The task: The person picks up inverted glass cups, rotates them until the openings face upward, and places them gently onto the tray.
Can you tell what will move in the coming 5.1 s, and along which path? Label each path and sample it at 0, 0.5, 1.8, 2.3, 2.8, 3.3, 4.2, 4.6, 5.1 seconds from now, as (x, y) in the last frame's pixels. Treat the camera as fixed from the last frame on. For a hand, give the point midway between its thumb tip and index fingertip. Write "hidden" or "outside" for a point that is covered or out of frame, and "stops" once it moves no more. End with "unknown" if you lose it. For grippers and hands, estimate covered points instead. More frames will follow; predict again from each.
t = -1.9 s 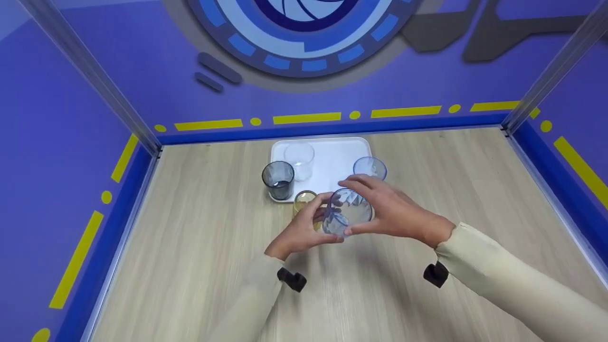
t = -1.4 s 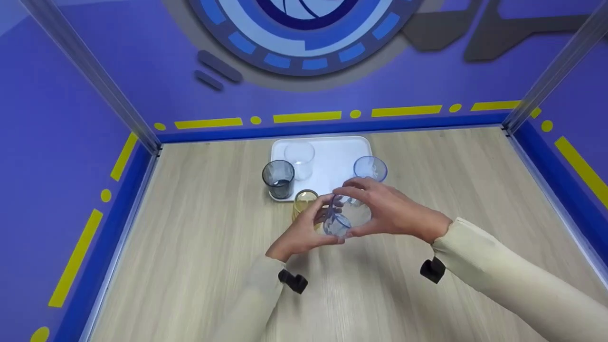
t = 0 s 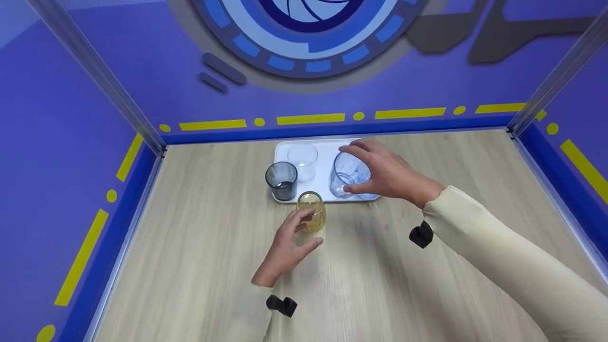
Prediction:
light blue glass cup: (350, 174) (344, 165) (340, 162) (337, 163) (336, 161) (337, 159) (342, 156) stops
right hand: (344, 174) (340, 166) (337, 161) (334, 163) (334, 162) (334, 160) (341, 156) (342, 156) (346, 156)

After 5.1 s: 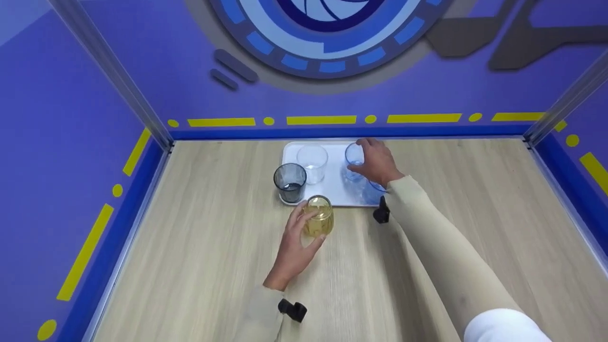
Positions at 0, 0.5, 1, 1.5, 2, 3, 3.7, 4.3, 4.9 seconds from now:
left hand: (325, 227) (320, 220) (319, 217) (320, 215) (323, 213) (330, 211) (330, 210) (330, 207) (328, 205)
right hand: (357, 160) (358, 158) (358, 157) (359, 157) (362, 160) (358, 168) (359, 172) (365, 181) (365, 193)

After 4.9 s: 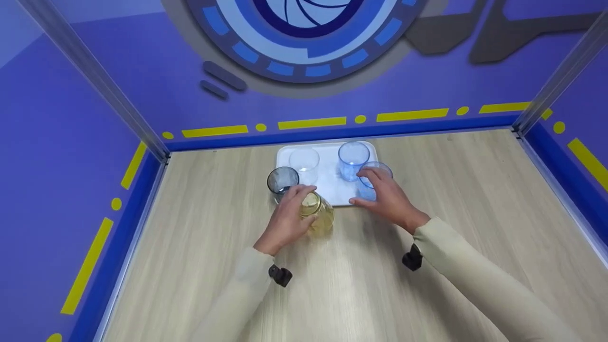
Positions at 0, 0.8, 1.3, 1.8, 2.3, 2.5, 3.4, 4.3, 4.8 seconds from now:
yellow glass cup: (318, 213) (322, 208) (324, 207) (326, 207) (328, 207) (329, 208) (329, 207) (336, 201) (339, 200)
left hand: (320, 205) (320, 206) (319, 205) (318, 204) (318, 202) (318, 202) (317, 203) (324, 205) (333, 208)
right hand: (356, 191) (351, 202) (348, 205) (346, 209) (345, 211) (345, 212) (347, 208) (342, 202) (340, 197)

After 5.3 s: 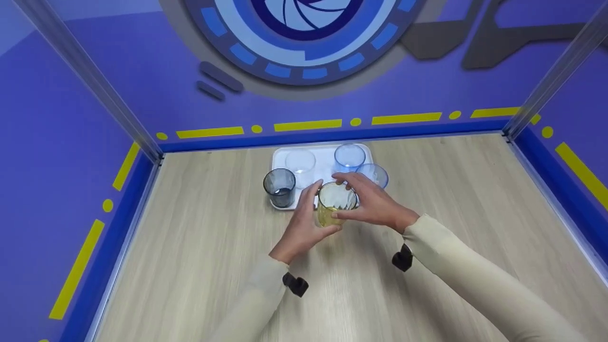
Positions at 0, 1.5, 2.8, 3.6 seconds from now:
yellow glass cup: (336, 202) (337, 197) (334, 188) (333, 184)
left hand: (335, 206) (343, 195) (339, 186) (338, 184)
right hand: (335, 199) (350, 188) (364, 210) (364, 215)

